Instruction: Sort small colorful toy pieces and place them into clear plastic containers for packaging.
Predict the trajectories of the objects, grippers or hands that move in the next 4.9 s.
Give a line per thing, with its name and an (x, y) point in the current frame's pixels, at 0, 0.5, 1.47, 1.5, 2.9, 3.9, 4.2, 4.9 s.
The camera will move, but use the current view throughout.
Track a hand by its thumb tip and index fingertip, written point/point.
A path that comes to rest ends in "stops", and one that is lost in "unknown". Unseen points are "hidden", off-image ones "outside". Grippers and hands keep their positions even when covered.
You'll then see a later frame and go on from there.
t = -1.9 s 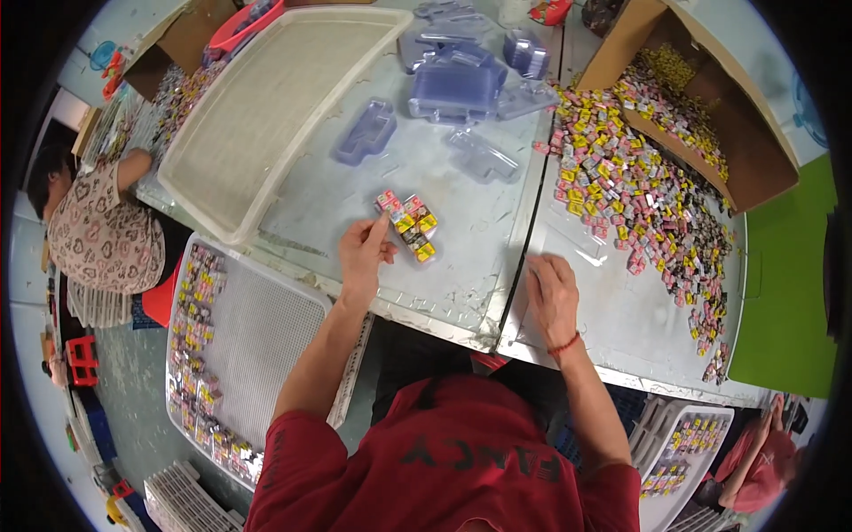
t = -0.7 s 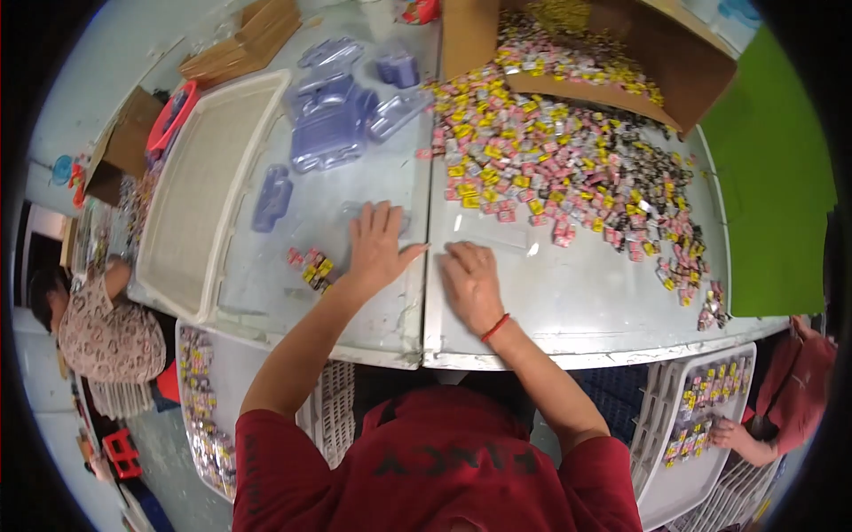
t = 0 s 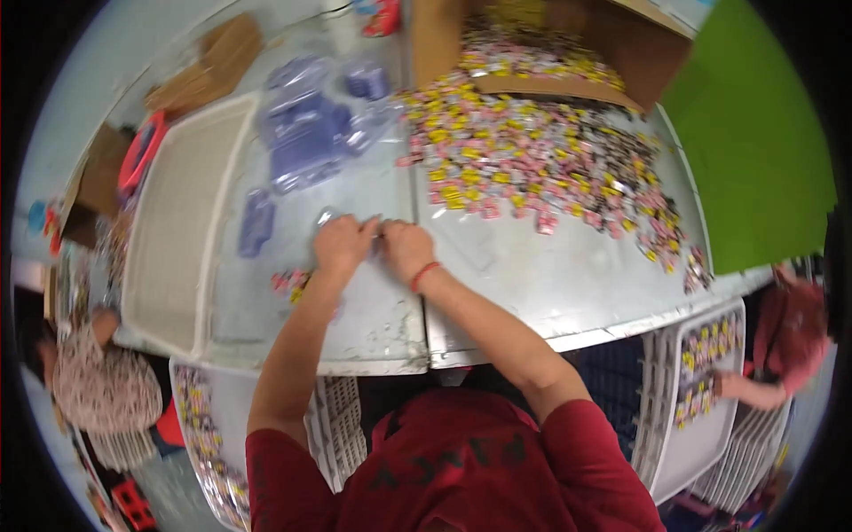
clear plastic blister tray stack: (341, 223) (361, 183) (350, 197) stops
left hand: (371, 222)/(352, 235) (351, 200)/(345, 203) (498, 320)/(501, 308) (502, 324)/(504, 310) (521, 268)/(524, 251) (531, 273)/(537, 251) (529, 269)/(536, 251) (535, 275)/(544, 254)
right hand: (380, 239)/(382, 240) (381, 250)/(384, 244) (567, 201)/(582, 181) (562, 208)/(577, 187) (562, 280)/(567, 263) (558, 268)/(561, 249) (555, 270)/(555, 254) (552, 280)/(556, 261)

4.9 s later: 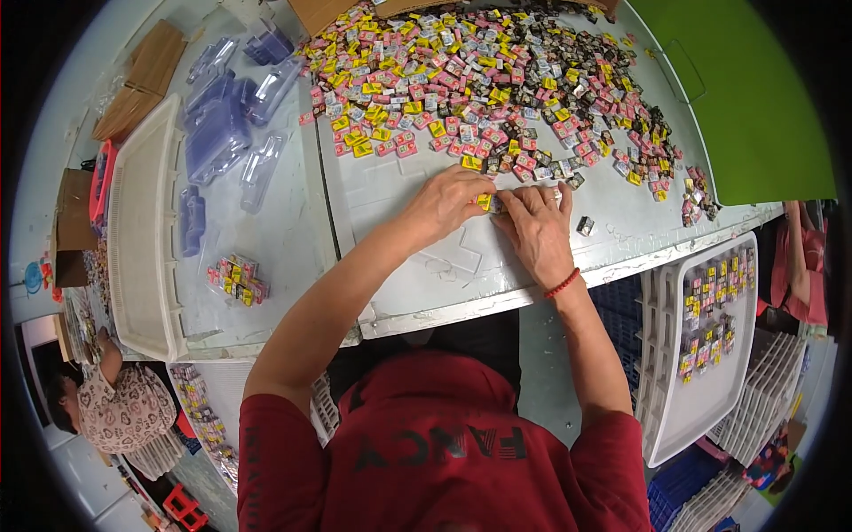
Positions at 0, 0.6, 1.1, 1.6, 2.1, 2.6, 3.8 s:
yellow and pink toy pieces: (483, 201) (428, 218) (420, 235) (423, 237) (432, 243) hidden (411, 248)
white and yellow toy pieces: (498, 203) (453, 236) (428, 242) (438, 245) (445, 248) hidden (441, 247)
black toy piece: (586, 226) (586, 226) (586, 226) (586, 226) (586, 226) (586, 226) (582, 197)
left hand: (480, 213)/(489, 187) (431, 227)/(436, 210) (417, 247)/(420, 230) (418, 243)/(419, 226) (419, 248)/(424, 234) (439, 281)/(444, 231) (493, 126)/(500, 119)
right hand: (503, 217)/(504, 194) (467, 245)/(469, 224) (441, 249)/(443, 232) (449, 254)/(453, 239) (463, 255)/(462, 241) (461, 258)/(462, 239) (578, 211)/(585, 194)

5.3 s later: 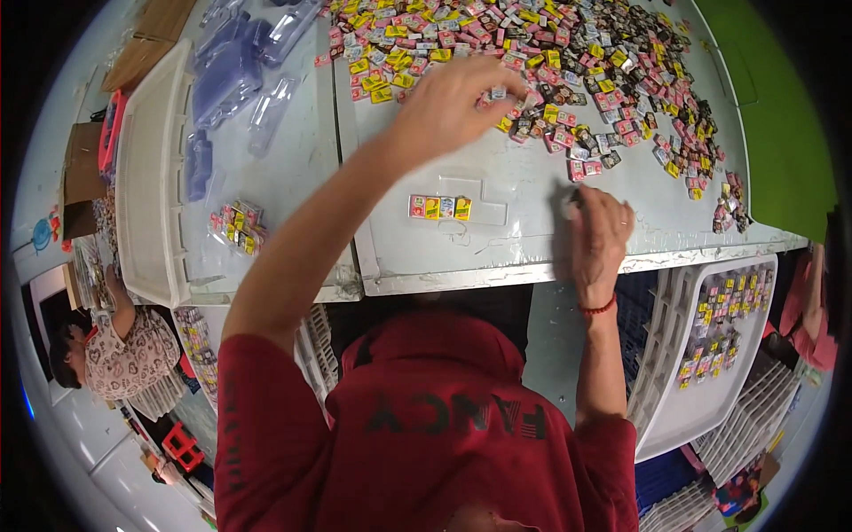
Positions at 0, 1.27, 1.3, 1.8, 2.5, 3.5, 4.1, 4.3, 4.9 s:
black toy piece: (574, 199) (500, 207) (500, 206) (501, 207) (504, 206) (504, 206) (492, 207) stops
dark brown toy piece: (498, 93) (485, 209) (485, 209) (481, 210) stops
black toy piece: hidden hidden hidden hidden (530, 127) (521, 209) (505, 210) stops
left hand: (510, 112)/(521, 96) (474, 217)/(485, 205) (475, 216)/(485, 204) (482, 225)/(489, 213) (472, 234)/(473, 195) (471, 243)/(483, 173) (481, 238)/(486, 213) (480, 240)/(485, 214) (503, 136)/(497, 121)
right hand: (577, 208)/(584, 185) (503, 221)/(506, 209) (504, 221)/(506, 209) (504, 223)/(506, 208) (529, 139)/(533, 123) (530, 227)/(528, 207) (512, 223)/(513, 211) (507, 228)/(509, 213) (519, 147)/(526, 132)

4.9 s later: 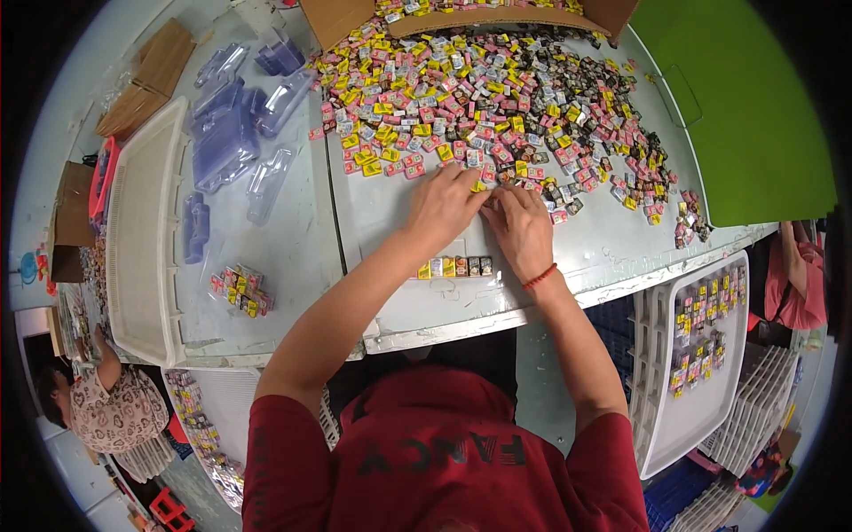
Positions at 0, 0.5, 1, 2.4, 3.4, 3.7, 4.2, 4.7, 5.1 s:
yellow and pink toy pieces: (479, 186) (472, 189) (499, 217) (467, 217) (455, 245) (453, 248) (450, 247) stops
left hand: (478, 200)/(473, 187) (465, 198)/(469, 181) (480, 225)/(492, 206) (464, 223)/(467, 212) (449, 258)/(452, 244) (445, 263)/(449, 248) (452, 297)/(453, 248) (422, 273)/(413, 237) (442, 276)/(441, 243)
right hand: (493, 208)/(498, 195) (501, 207)/(506, 195) (515, 231)/(532, 198) (500, 185)/(507, 174) (467, 257)/(464, 245) (466, 261)/(463, 245) (465, 261)/(461, 239) (493, 261)/(489, 244) (501, 220)/(507, 205)

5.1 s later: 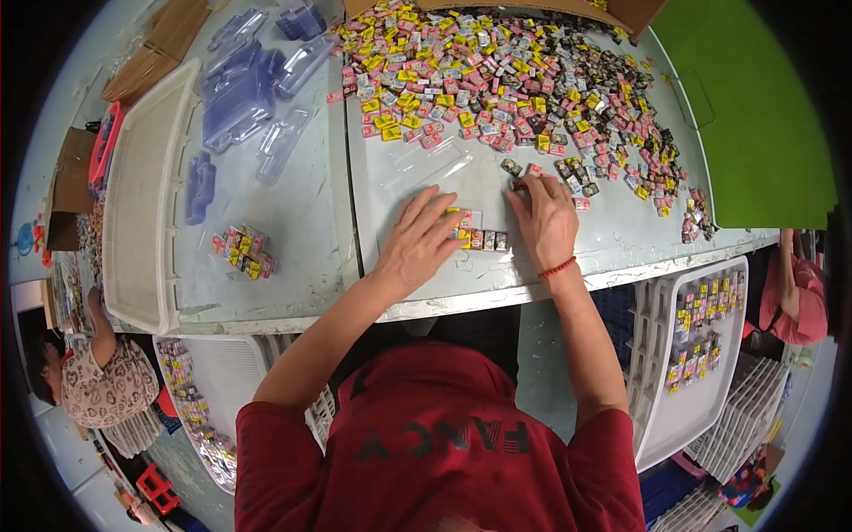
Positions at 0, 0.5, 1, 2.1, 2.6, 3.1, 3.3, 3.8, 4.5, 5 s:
clear plastic blister tray stack: (282, 145) (282, 145) (282, 145) (282, 145) (282, 145) (293, 122) (293, 126) (281, 154) (284, 145) (284, 145)
clear plastic blister tray: (465, 234) (465, 234) (465, 234) (300, 227) (251, 243) (243, 251) stops
dark brown toy piece: (519, 185) (480, 223) (480, 219) hidden hidden hidden hidden hidden hidden hidden
left hand: (457, 245)/(459, 211) (467, 262)/(467, 214) (468, 260)/(467, 214) (266, 204)/(263, 189) (230, 221)/(227, 211) (306, 145)/(299, 144) (295, 148)/(295, 149) (283, 124)/(280, 140) (469, 210)/(449, 194) (498, 186)/(507, 159)
right hand: (519, 194)/(526, 180) (488, 234)/(486, 219) (490, 236)/(486, 222) (365, 236)/(363, 229) (289, 251)/(293, 244) (368, 247)/(365, 243) (386, 253)/(381, 250) (374, 265)/(372, 255) (503, 181)/(531, 156) (584, 214)/(592, 201)

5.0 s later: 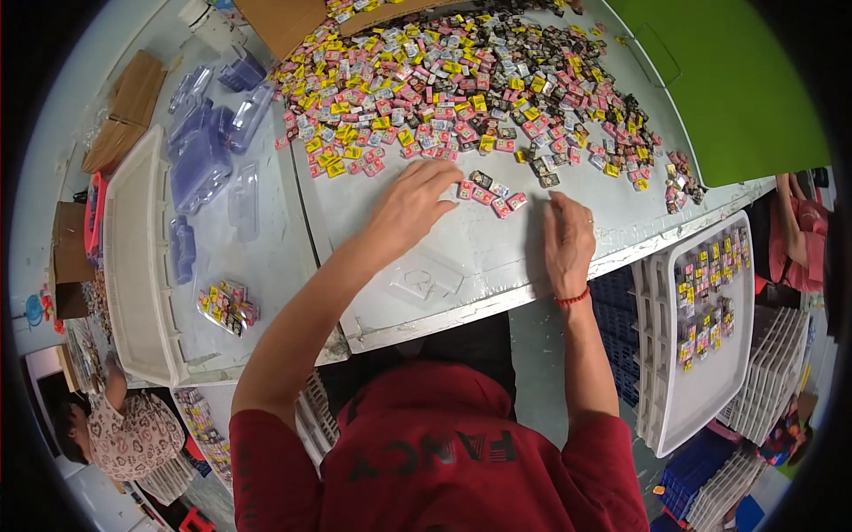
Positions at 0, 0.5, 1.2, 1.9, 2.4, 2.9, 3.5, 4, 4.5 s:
clear plastic blister tray: (429, 277) (429, 277) (429, 277) (429, 277) (429, 277) (429, 277) (429, 277) (418, 275) (404, 263)
pink and black toy pieces: (465, 190) (465, 190) (460, 195) (464, 181) (487, 181) (468, 155) (416, 262) (413, 267) (394, 257)
left hand: (448, 200)/(451, 171) (443, 208)/(452, 177) (459, 210)/(459, 175) (465, 194)/(466, 162) (479, 194)/(485, 164) (461, 171)/(462, 155) (411, 268)/(419, 251) (412, 284)/(412, 262) (396, 277)/(388, 246)
right hand: (547, 209)/(555, 193) (501, 222)/(520, 195) (520, 205)/(518, 187) (512, 196)/(511, 176) (506, 193)/(503, 173) (508, 194)/(509, 177) (428, 268)/(430, 251) (420, 301)/(421, 266) (408, 305)/(413, 249)

